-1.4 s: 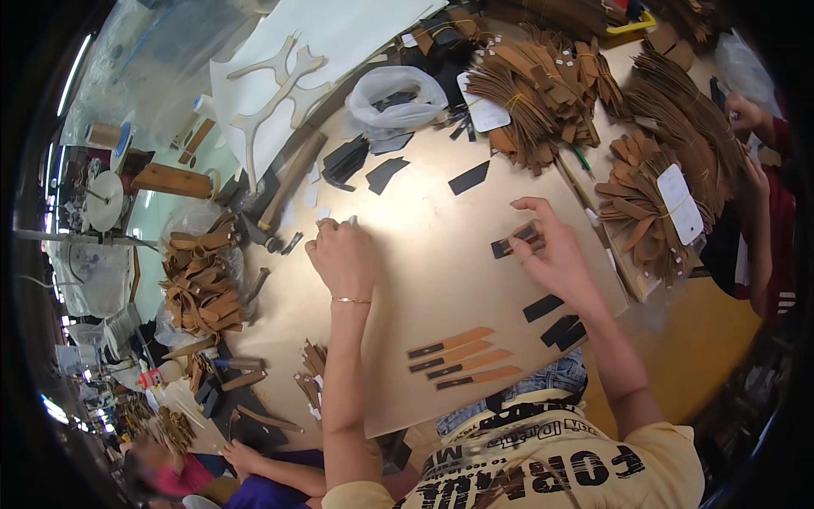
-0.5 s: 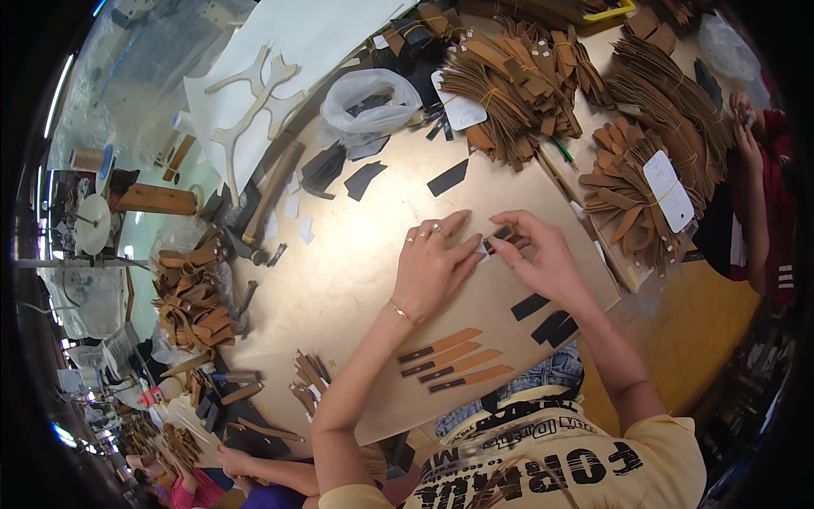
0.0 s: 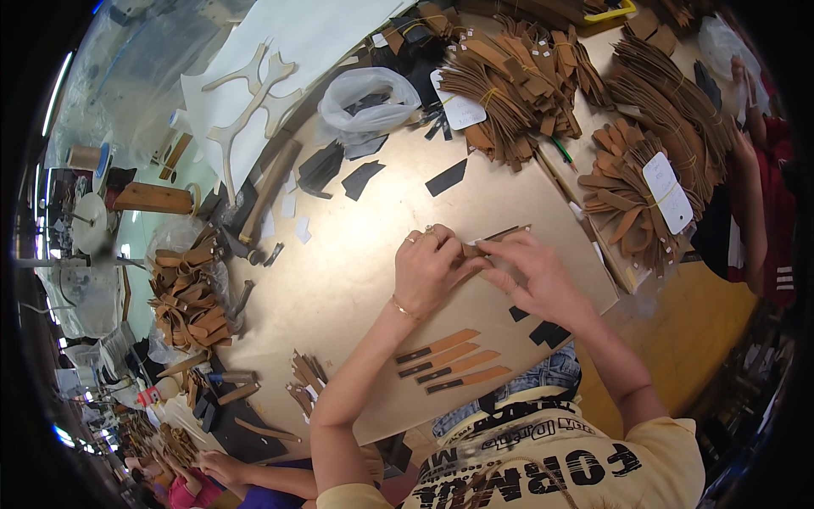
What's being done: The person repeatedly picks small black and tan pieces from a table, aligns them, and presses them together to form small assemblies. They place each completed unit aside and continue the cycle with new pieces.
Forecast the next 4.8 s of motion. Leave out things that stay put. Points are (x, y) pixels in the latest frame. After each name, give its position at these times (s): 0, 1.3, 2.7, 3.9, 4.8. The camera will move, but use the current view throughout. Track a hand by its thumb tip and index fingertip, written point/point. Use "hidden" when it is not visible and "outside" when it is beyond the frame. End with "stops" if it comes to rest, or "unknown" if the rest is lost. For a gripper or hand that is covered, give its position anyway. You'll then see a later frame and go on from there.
tan leather strap: (490, 243) (359, 338) hidden hidden hidden
tan leather strap: (438, 346) (438, 346) (438, 344) (417, 306) (477, 273)
black angled backing piece: (445, 178) (445, 178) (445, 178) (436, 195) (474, 255)
left hand: (478, 263)/(455, 253) (369, 345)/(356, 335) (328, 248)/(321, 238) (417, 315)/(422, 320) (454, 286)/(450, 270)
right hand: (485, 278)/(485, 246) (494, 276)/(484, 253) (473, 330)/(470, 308) (449, 231)/(439, 182) (493, 271)/(493, 255)

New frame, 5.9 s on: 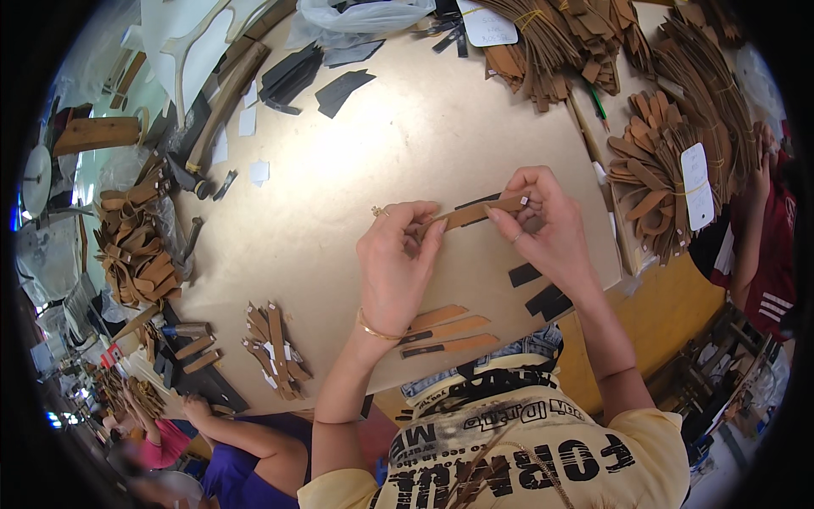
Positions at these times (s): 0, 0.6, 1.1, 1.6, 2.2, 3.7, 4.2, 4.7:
tan leather strap: (477, 213) (474, 211) (483, 208) (480, 208) (481, 205) (495, 206) (490, 207) (489, 201)
small white label: hidden hidden hidden hidden hidden (265, 166) (408, 203) (458, 206)
left hand: (438, 223)/(431, 207) (440, 239)/(457, 222) (438, 240)/(455, 222) (439, 239)/(454, 221) (439, 226)/(447, 191) (273, 177)/(267, 174) (389, 224)/(395, 210) (454, 238)/(458, 220)
right hand: (494, 213)/(507, 188) (492, 211)/(505, 186) (516, 199)/(526, 163) (517, 207)/(515, 185) (472, 248)/(462, 210) (493, 206)/(492, 197) (487, 208)/(487, 197) (482, 208)/(480, 188)

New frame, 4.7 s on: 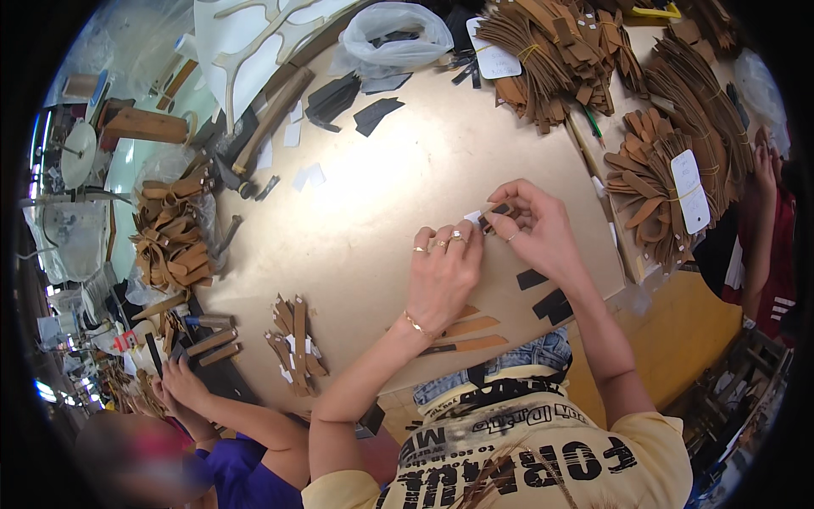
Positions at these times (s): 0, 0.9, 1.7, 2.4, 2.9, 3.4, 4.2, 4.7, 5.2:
tan leather strap: (500, 214) (487, 222) (302, 321) hidden hidden hidden hidden hidden hidden
tan leather strap: (463, 312) (463, 312) (463, 312) (435, 317) (455, 284) (406, 272) (397, 268) (403, 256) (398, 253)
small white label: (473, 219) (477, 223) (299, 336) hidden hidden hidden hidden hidden hidden
left hand: (468, 247)/(473, 231) (455, 248)/(464, 230) (311, 328)/(303, 319) (409, 312)/(402, 297) (453, 288)/(457, 272) (412, 282)/(422, 271) (397, 277)/(410, 270) (407, 265)/(413, 255) (403, 261)/(411, 251)
right hand: (493, 219)/(492, 202) (515, 224)/(511, 196) (505, 235)/(499, 210) (457, 320)/(460, 297) (473, 300)/(467, 290) (406, 145)/(409, 119) (371, 89)/(370, 66) (370, 93)/(360, 69) (362, 99)/(350, 74)

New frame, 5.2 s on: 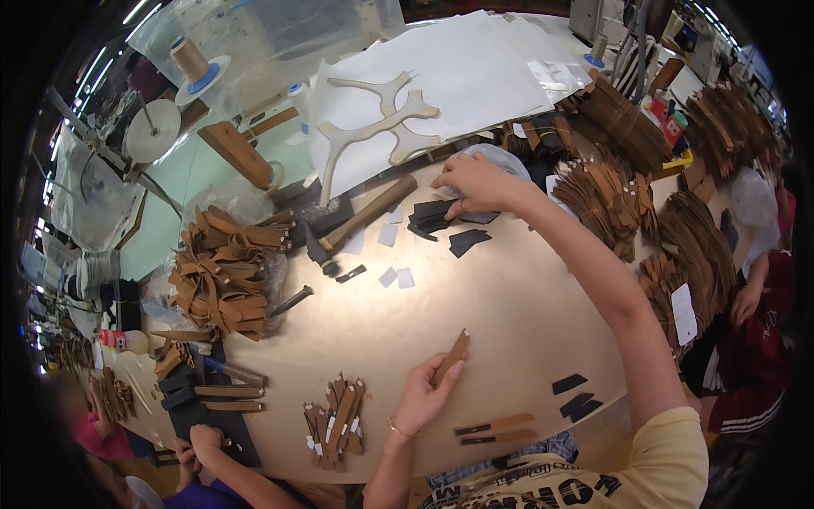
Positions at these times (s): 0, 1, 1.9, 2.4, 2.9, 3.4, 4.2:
flat black piece: hidden (479, 219) (470, 240) (471, 234) (464, 242) hidden hidden
small stack of black pieces: (468, 241) (468, 241) (471, 251) (469, 243) (464, 248) (456, 256) (456, 256)
right hand: (448, 219)/(440, 193) (490, 226)/(487, 211) (487, 260)/(478, 209) (482, 251)/(480, 206) (469, 257)/(473, 236) (438, 225)/(438, 205) (517, 272)/(515, 260)

